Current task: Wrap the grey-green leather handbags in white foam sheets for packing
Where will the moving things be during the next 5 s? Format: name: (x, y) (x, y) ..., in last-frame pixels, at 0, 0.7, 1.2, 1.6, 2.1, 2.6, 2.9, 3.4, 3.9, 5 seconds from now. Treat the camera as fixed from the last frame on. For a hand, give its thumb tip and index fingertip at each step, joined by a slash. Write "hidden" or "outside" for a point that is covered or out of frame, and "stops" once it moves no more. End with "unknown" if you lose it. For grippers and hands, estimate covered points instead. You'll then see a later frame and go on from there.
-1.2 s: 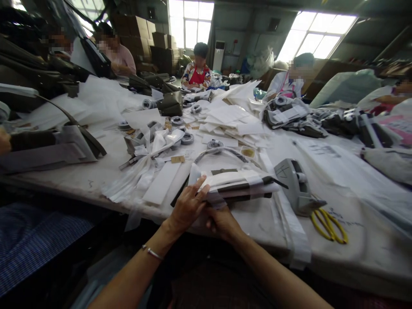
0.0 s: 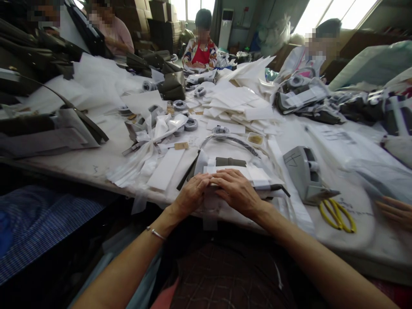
left hand: (202, 190)/(214, 181) (207, 187)/(212, 180) (207, 189)/(215, 188) (210, 192)/(214, 191) (208, 195)/(215, 190) (207, 183)/(207, 190) (207, 180)/(208, 185) (214, 194)/(217, 183) (213, 192)/(218, 182) (207, 194)/(216, 184)
right hand: (217, 189)/(211, 182) (211, 187)/(211, 184) (218, 225)/(210, 217) (214, 215)/(207, 219) (218, 206)/(213, 210) (212, 181)/(215, 183) (212, 179)/(214, 180) (215, 172)/(217, 173) (341, 174)/(340, 182) (241, 182)/(245, 186)

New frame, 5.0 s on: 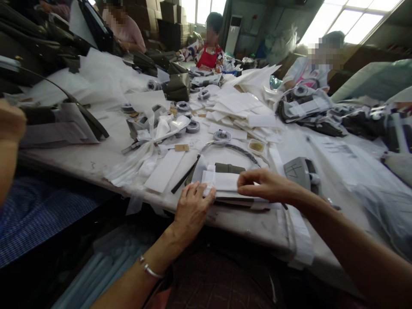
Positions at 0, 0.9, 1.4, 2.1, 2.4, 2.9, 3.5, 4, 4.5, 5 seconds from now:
grey-green handbag wrapped in white foam: (230, 184) (228, 183) (230, 192) (228, 193) (228, 193) (228, 193) (228, 193) (231, 199) stops
small brown hang tag: (182, 148) (182, 148) (182, 148) (182, 155) (182, 159) (183, 167) (214, 167) (226, 170) hidden hidden
left hand: (204, 199)/(214, 190) (204, 199)/(214, 189) (205, 186)/(207, 180) (189, 138)/(186, 142) (200, 148)/(193, 156) (195, 155)/(190, 163) (209, 151)/(216, 155) (200, 161)/(205, 160) (197, 160)/(199, 162) (197, 159)/(196, 161)
right hand: (241, 191)/(245, 196) (209, 178)/(202, 168) (208, 181)/(206, 165) (211, 164)/(210, 158) (198, 158)/(198, 152) (213, 162)/(211, 164) (227, 137)/(226, 147) (206, 167)/(205, 169) (206, 166)/(202, 165) (216, 161)/(213, 159)

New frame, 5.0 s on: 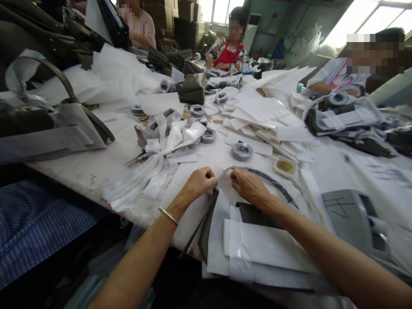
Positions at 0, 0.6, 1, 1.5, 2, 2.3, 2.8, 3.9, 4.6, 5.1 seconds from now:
small brown hang tag: hidden (221, 176) (216, 173) (211, 170) (211, 186) hidden hidden hidden hidden hidden
coiled strap in plastic wrap: (242, 151) (242, 151) (242, 151) (242, 151) (242, 151) (241, 150) (250, 164) (236, 183) stops
left hand: (214, 180)/(213, 182) (215, 170)/(211, 173) (217, 171)/(216, 174) (206, 163)/(205, 170) (220, 170)/(214, 179) (223, 167)/(223, 164) (229, 169)/(233, 168) (234, 172)/(236, 171) stops
right hand: (236, 182)/(231, 179) (224, 173)/(223, 176) (211, 174)/(212, 172) (217, 170)/(215, 171) (227, 171)/(224, 172) (246, 145)/(244, 140) (250, 159)/(247, 153) (239, 173)/(242, 174) (294, 183)/(292, 184) (310, 180)/(307, 184)

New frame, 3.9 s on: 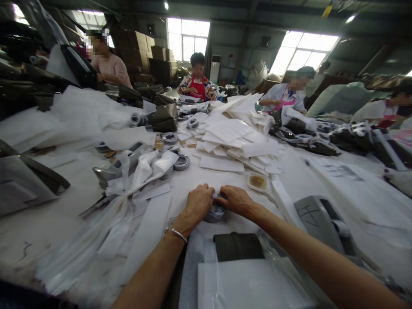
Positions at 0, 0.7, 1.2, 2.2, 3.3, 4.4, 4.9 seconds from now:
grey-green handbag wrapped in white foam: (241, 275) (241, 275) (241, 275) (241, 275) (241, 275) (246, 287) (244, 285)
coiled strap in plastic wrap: (216, 210) (216, 207) (216, 206) (218, 201) (217, 203) (209, 202) (218, 199)
left hand: (210, 199)/(213, 197) (212, 198)/(213, 195) (212, 198)/(213, 195) (212, 195)/(213, 191) (214, 190)/(213, 187) (214, 186)/(210, 194) (218, 190)/(216, 195)
right hand: (216, 199)/(220, 198) (269, 198)/(269, 198) (278, 195)/(278, 199) (221, 213)/(222, 219) (220, 196)/(216, 195) (221, 204)/(211, 201) (222, 200)/(217, 203)

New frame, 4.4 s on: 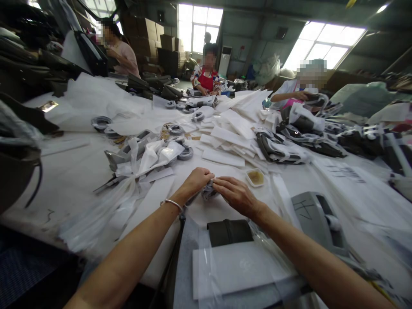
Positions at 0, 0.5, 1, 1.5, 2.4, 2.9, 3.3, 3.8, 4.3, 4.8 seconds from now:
grey-green handbag wrapped in white foam: (237, 262) (235, 260) (233, 258) (231, 257) (228, 248) (227, 251) (223, 256) (224, 256) (226, 258) (228, 259)
coiled strap in plastic wrap: (209, 189) (218, 187) (221, 195) (214, 199) (213, 196) (203, 195) (205, 196) stops
left hand: (215, 176)/(211, 182) (219, 179)/(216, 183) (220, 190)/(219, 191) (223, 211)/(222, 199) (216, 195)/(213, 190) (209, 186)/(207, 187) (213, 188)/(208, 185) (214, 192)/(210, 188) unknown
right hand: (221, 191)/(211, 187) (221, 188)/(216, 190) (222, 203)/(220, 196) (223, 203)/(220, 201) (219, 198)/(215, 196) (215, 188)/(210, 190) (305, 201)/(297, 195) (357, 249)/(355, 257) (383, 272)/(375, 273) (363, 289)/(364, 296)

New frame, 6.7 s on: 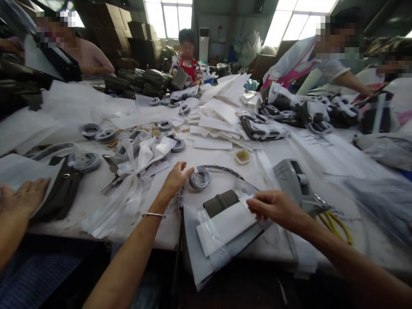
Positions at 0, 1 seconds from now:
grey-green handbag wrapped in white foam: (225, 223) (261, 189)
coiled strap in plastic wrap: (199, 178) (332, 117)
left hand: (194, 169)/(188, 164) (331, 101)/(351, 62)
right hand: (245, 203)/(249, 213) (259, 208)/(245, 194)

